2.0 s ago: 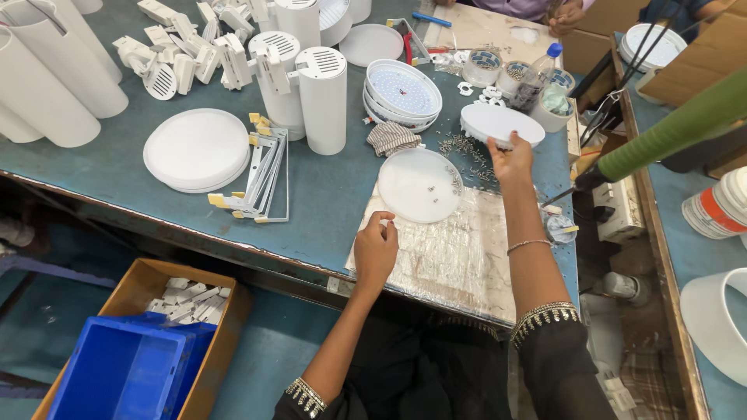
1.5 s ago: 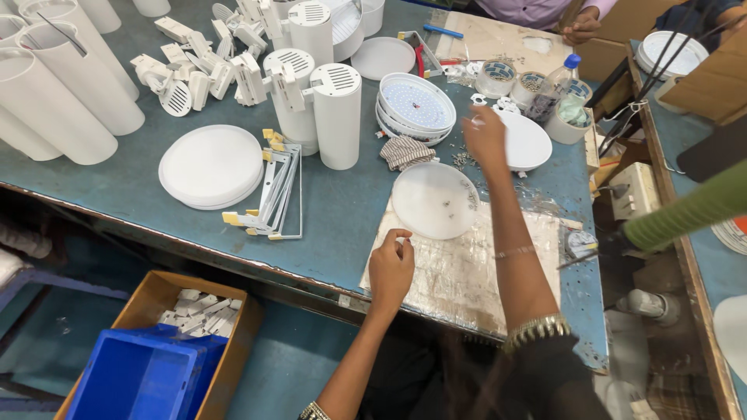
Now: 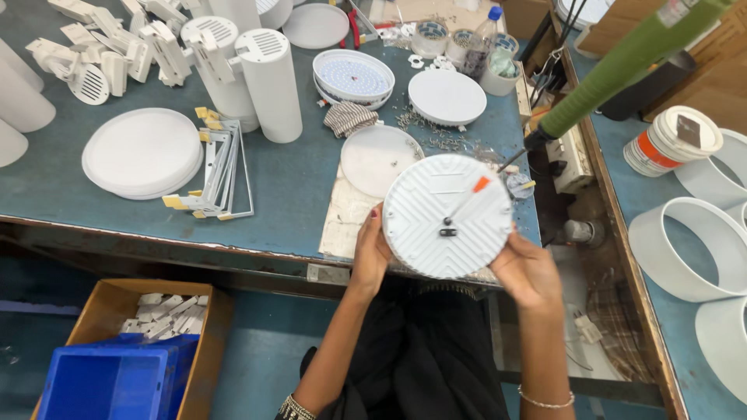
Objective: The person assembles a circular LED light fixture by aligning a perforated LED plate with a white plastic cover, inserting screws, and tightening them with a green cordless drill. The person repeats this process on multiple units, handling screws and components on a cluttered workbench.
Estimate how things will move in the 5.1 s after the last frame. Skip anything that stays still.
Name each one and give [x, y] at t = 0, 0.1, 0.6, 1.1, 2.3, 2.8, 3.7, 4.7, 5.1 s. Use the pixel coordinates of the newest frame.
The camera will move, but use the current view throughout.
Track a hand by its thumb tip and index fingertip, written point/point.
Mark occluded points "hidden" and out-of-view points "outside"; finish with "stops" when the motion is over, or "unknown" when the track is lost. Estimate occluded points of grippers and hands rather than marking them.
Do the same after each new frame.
round LED light with smooth white cover: [447, 97] [447, 97] [447, 97] [447, 97] [456, 84] [449, 98] stops
ribbed round LED plate with wire: [447, 217] [441, 226] [425, 236] stops
green electric screwdriver: [613, 70] [613, 70] [613, 70] [696, 117] outside outside [509, 135] [507, 136] [521, 138]
small black cable clamp: [448, 232] [441, 236] [429, 237] stops
left hand: [381, 213]/[394, 200] [390, 219]/[400, 212] [400, 234]/[368, 212] [425, 169]/[402, 135] [477, 102]/[482, 80] [475, 134]/[474, 101] [429, 242]/[427, 235] stops
right hand: [512, 228]/[496, 212] [502, 235]/[486, 224] [545, 207]/[539, 210] [628, 133]/[623, 121] [741, 231]/[655, 212] outside/[637, 194] [582, 167]/[502, 159] [489, 155]/[498, 153] [504, 149]/[507, 150]

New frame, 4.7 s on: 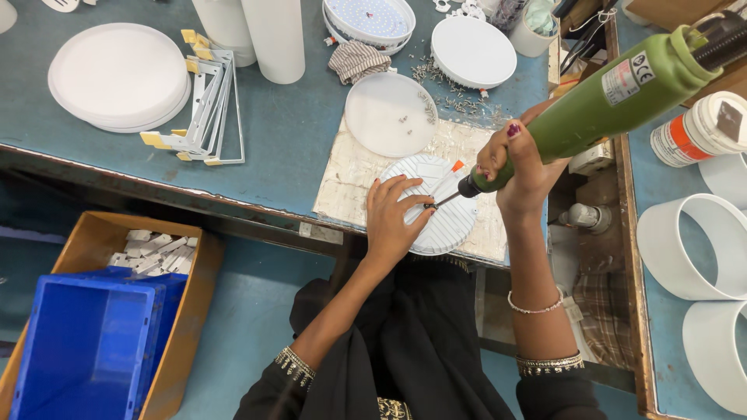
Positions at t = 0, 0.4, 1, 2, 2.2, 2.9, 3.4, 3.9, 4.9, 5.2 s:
green electric screwdriver: [589, 112] [610, 107] [575, 110] [566, 103] [627, 89] [576, 105] [553, 109] [638, 86] [695, 109] [695, 109]
small black cable clamp: [430, 207] [430, 207] [430, 207] [430, 207] [427, 202] [411, 189] [411, 188] [405, 189] [459, 261] [452, 260]
left hand: [432, 212]/[429, 205] [432, 211]/[430, 205] [433, 213]/[427, 205] [431, 210]/[424, 205] [429, 206]/[422, 202] [413, 195]/[406, 187] [414, 194]/[406, 187] [398, 193]/[397, 187] [445, 255]/[446, 253] [439, 252]/[437, 254]
right hand: [516, 126]/[526, 125] [535, 120]/[537, 121] [510, 132]/[514, 126] [505, 121]/[516, 117] [594, 111]/[548, 109] [604, 141]/[516, 129] [581, 147]/[497, 134] [671, 119]/[570, 120] [465, 269]/[459, 259] [455, 266]/[451, 258]

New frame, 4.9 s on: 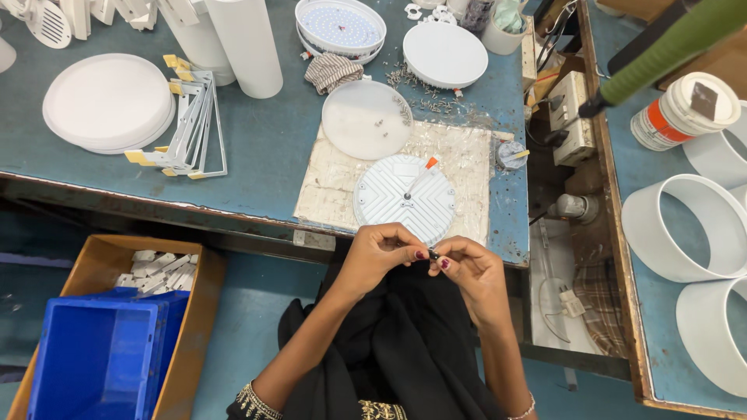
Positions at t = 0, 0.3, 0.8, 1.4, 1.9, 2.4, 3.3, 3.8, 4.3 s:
left hand: [422, 250]/[423, 248] [416, 248]/[415, 249] [414, 240]/[413, 241] [408, 250]/[416, 243] [407, 257]/[411, 248] [410, 262]/[414, 252] [425, 259]/[425, 252] [402, 215]/[405, 205] [464, 242]/[467, 233]
right hand: [442, 262]/[437, 253] [432, 260]/[428, 253] [431, 250]/[427, 240] [429, 252]/[427, 246] [427, 257]/[427, 247] [428, 266]/[426, 252] [438, 245]/[435, 238] unknown

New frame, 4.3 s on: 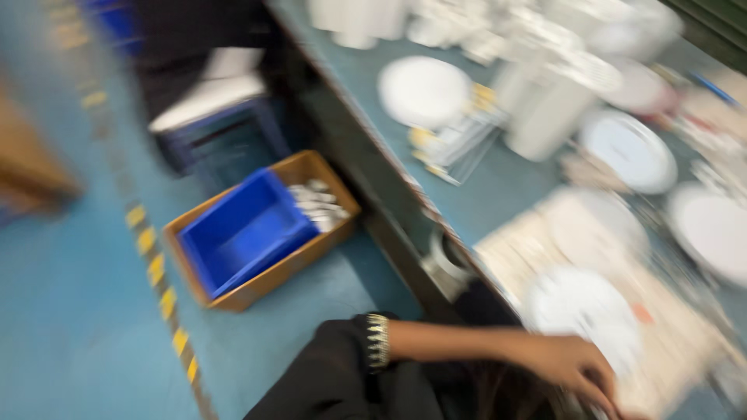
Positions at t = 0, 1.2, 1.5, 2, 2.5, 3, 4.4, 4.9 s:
small black cable clamp: hidden [642, 403] outside outside outside outside outside outside
left hand: [606, 407]/[614, 403] [635, 403]/[635, 394] outside/[645, 412] outside outside outside outside outside
right hand: [611, 396]/[620, 391] outside outside outside outside outside outside outside

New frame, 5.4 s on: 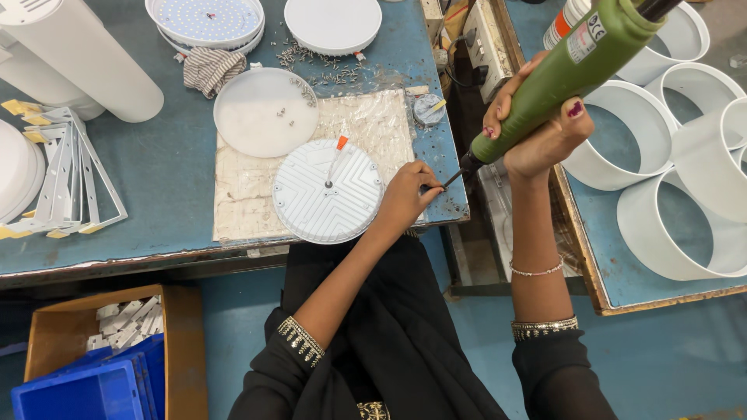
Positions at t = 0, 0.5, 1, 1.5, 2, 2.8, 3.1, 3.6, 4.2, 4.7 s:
green electric screwdriver: [558, 84] [553, 83] [551, 84] [553, 85] [549, 84] [554, 69] [557, 58] outside stops
small black cable clamp: [442, 188] [443, 188] [444, 188] [444, 188] [445, 187] [444, 186] [444, 186] [443, 187] [363, 178] [359, 180]
left hand: [440, 193]/[439, 185] [440, 193]/[439, 185] [442, 193]/[439, 186] [443, 194]/[440, 186] [442, 192]/[439, 186] [443, 191]/[440, 184] [443, 191]/[440, 184] [437, 189]/[435, 184] [347, 172]/[341, 159] [335, 183]/[326, 179]
right hand: [579, 102]/[523, 80] [582, 103]/[521, 84] [592, 103]/[524, 87] [517, 113]/[525, 90] [511, 110]/[520, 86] [525, 84]/[528, 60] [541, 55]/[542, 36] [490, 157]/[497, 143] [370, 179]/[368, 173] [367, 181]/[366, 175]

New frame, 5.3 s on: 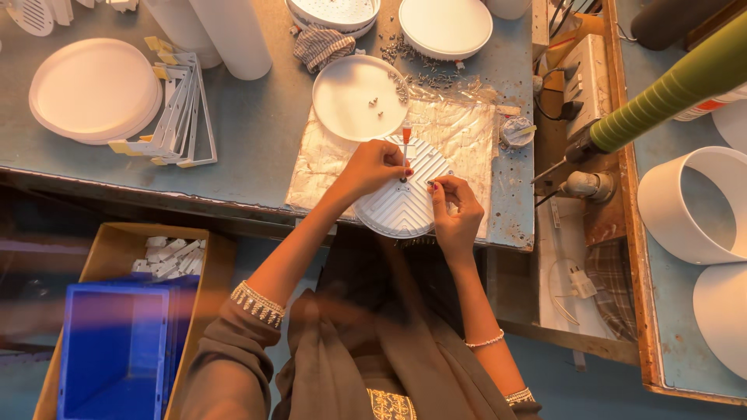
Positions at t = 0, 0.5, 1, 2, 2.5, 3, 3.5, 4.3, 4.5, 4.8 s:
ribbed round LED plate with wire: [404, 188] [404, 188] [404, 188] [404, 188] [404, 188] [404, 188] [400, 185] [404, 188] [408, 185] [418, 160]
small black cable clamp: [431, 182] [430, 182] [430, 183] [430, 181] [430, 182] [489, 182] [496, 191] [496, 191] [496, 191] hidden
left hand: [412, 173]/[401, 171] [405, 176]/[397, 171] [404, 180]/[398, 174] [405, 174]/[396, 172] [405, 173]/[395, 171] [386, 182]/[376, 153] [359, 205]/[341, 192] [363, 166]/[358, 194] [373, 155]/[372, 185] [383, 107]/[389, 128]
right hand: [437, 185]/[438, 180] [436, 185]/[437, 181] [437, 185]/[436, 181] [436, 186]/[437, 181] [436, 186]/[436, 181] [498, 184]/[500, 179] [442, 194]/[445, 179] [447, 193]/[447, 182] [454, 190]/[451, 181] [461, 150]/[450, 152]

